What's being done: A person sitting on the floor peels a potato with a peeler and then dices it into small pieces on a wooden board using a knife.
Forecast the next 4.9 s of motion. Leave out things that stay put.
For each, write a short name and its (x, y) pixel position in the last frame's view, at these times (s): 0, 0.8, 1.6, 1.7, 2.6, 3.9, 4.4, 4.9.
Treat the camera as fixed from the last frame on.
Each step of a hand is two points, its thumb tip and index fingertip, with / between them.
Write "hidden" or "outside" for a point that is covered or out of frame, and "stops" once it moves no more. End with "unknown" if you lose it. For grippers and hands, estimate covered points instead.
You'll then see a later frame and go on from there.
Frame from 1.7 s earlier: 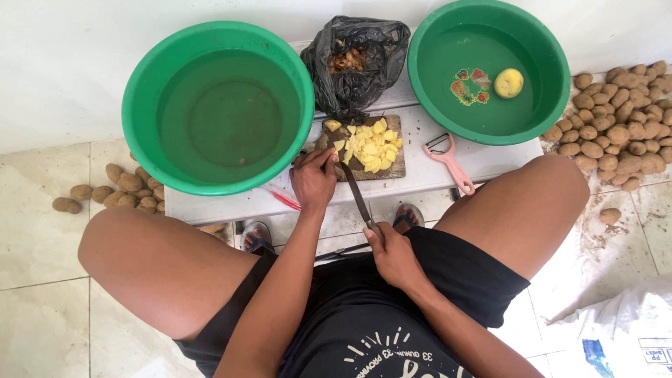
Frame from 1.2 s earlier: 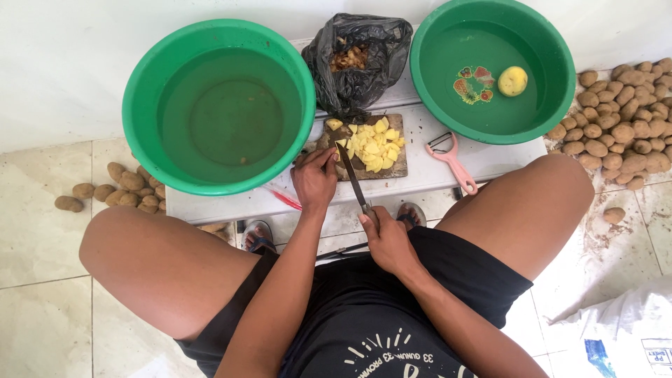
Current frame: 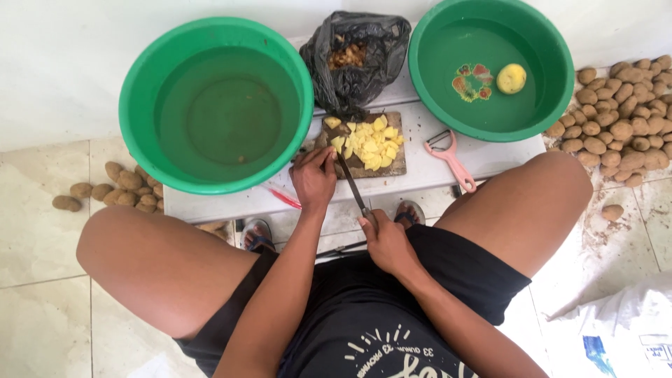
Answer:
dark-bladed kitchen knife: (356, 193) (361, 192) (350, 180) (346, 177) (361, 181) (352, 182) (350, 179) (357, 195)
right hand: (362, 220)/(366, 221) (372, 220)/(373, 217) (358, 209)/(359, 208) (354, 206)/(356, 206) (368, 208)/(366, 210) (359, 210)/(362, 207) (352, 207)/(357, 205) (364, 223)/(367, 222)

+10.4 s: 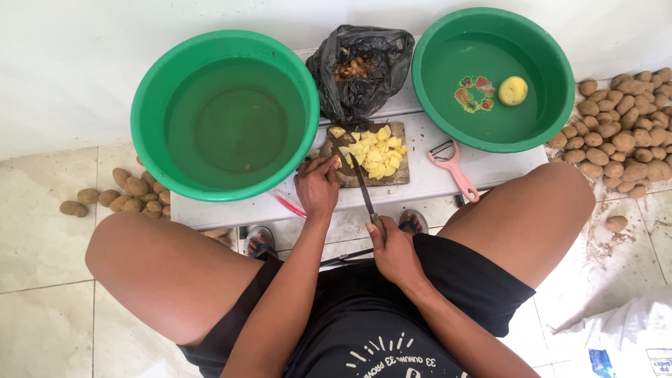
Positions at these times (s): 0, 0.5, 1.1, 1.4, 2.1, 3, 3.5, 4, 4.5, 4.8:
dark-bladed kitchen knife: (366, 197) (357, 195) (355, 195) (366, 195) (353, 190) (358, 198) (356, 196) (354, 195) (362, 199) (355, 196)
right hand: (373, 224)/(377, 222) (364, 224)/(369, 218) (361, 223)/(368, 220) (371, 223)/(376, 221) (360, 220)/(365, 217) (366, 225)/(371, 220) stops

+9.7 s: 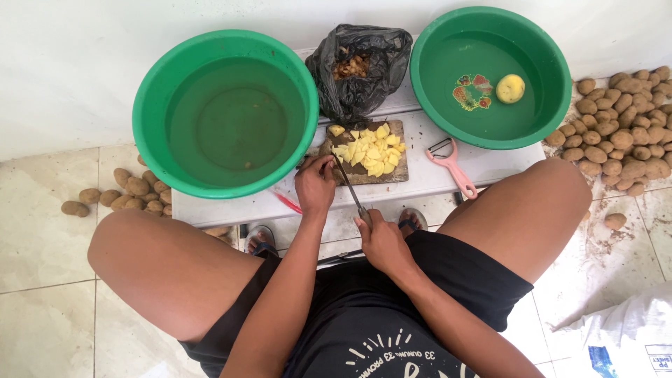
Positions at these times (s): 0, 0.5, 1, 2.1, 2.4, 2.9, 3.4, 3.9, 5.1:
right hand: (359, 220)/(367, 216) (373, 227)/(377, 223) (365, 224)/(368, 221) (364, 220)/(368, 216) (363, 221)/(368, 216) (363, 222)/(368, 217) (361, 224)/(367, 221) (364, 220)/(366, 216) (357, 218)/(365, 213)

